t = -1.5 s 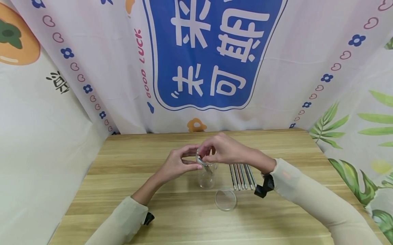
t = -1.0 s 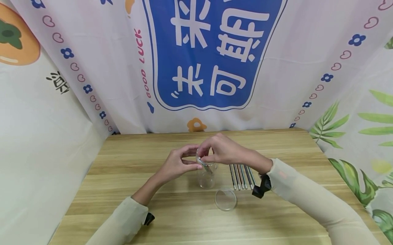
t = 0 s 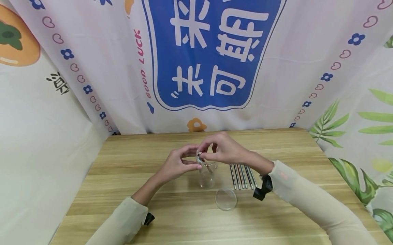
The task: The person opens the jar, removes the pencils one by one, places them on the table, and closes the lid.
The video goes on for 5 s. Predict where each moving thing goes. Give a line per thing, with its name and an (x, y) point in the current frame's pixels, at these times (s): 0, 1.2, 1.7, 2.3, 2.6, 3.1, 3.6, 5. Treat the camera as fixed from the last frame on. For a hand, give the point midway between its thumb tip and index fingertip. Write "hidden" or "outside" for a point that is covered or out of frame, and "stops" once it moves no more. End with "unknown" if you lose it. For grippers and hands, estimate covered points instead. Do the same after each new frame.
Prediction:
teal pencil: (205, 165) (209, 149) (212, 142) (220, 133) (226, 130) (238, 134) (247, 140) (257, 158)
right hand: (195, 154) (207, 135) (216, 123) (229, 109) (235, 104) (239, 107) (242, 113) (245, 137)

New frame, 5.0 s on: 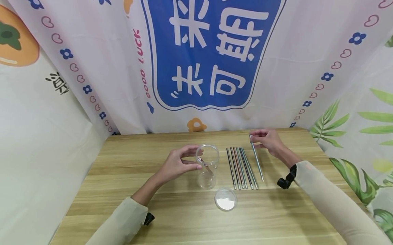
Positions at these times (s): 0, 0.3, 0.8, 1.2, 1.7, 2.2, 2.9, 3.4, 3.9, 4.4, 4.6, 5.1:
teal pencil: (257, 158) (257, 161) (255, 165) (254, 168) stops
right hand: (245, 137) (244, 141) (243, 146) (242, 148) (241, 149) (241, 149) (235, 139) (224, 141) (213, 147) (202, 155) (199, 156) (197, 161)

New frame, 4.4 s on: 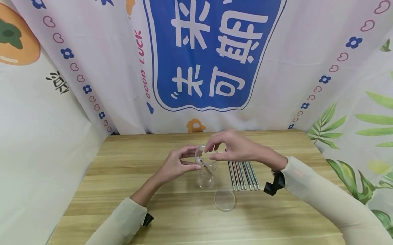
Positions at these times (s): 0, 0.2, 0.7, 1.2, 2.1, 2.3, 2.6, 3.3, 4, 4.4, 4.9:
red pencil: hidden hidden (205, 168) (206, 168) (205, 166) (204, 165) (203, 163) (207, 153) (214, 144) (218, 138) (226, 128)
right hand: (202, 155) (200, 157) (197, 161) (195, 162) (196, 159) (197, 157) (198, 155) (205, 140) (217, 125) (224, 117) (236, 104)

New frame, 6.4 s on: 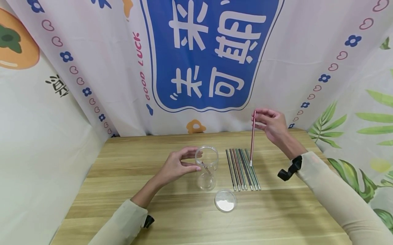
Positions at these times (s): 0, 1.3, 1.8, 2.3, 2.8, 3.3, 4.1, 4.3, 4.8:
red pencil: (253, 138) (258, 158) (257, 163) (257, 167) (256, 169) stops
right hand: (248, 113) (247, 137) (247, 144) (246, 147) (245, 149) (244, 150) (243, 144) (239, 142) (230, 139)

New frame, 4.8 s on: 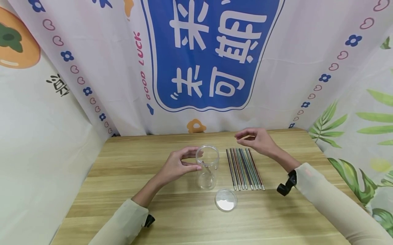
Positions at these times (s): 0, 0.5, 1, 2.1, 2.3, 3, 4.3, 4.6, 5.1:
red pencil: (207, 167) (207, 167) (207, 167) (207, 168) (207, 168) (203, 167) (205, 157) (207, 153) (210, 148)
right hand: (231, 139) (218, 145) (204, 153) (196, 162) (196, 162) (195, 160) (201, 142) (203, 138) (208, 129)

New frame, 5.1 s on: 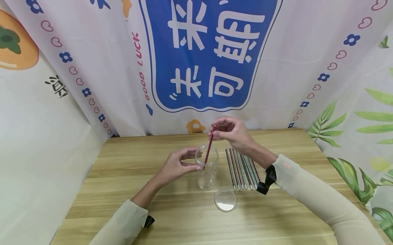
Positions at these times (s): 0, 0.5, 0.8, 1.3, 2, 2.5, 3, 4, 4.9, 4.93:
red pencil: (209, 148) (213, 141) (215, 138) (220, 131) (237, 126) (246, 135) (253, 142) (262, 159) (261, 167) (261, 167)
right hand: (207, 130) (212, 121) (217, 114) (227, 105) (243, 102) (247, 111) (250, 119) (252, 137) (248, 147) (248, 147)

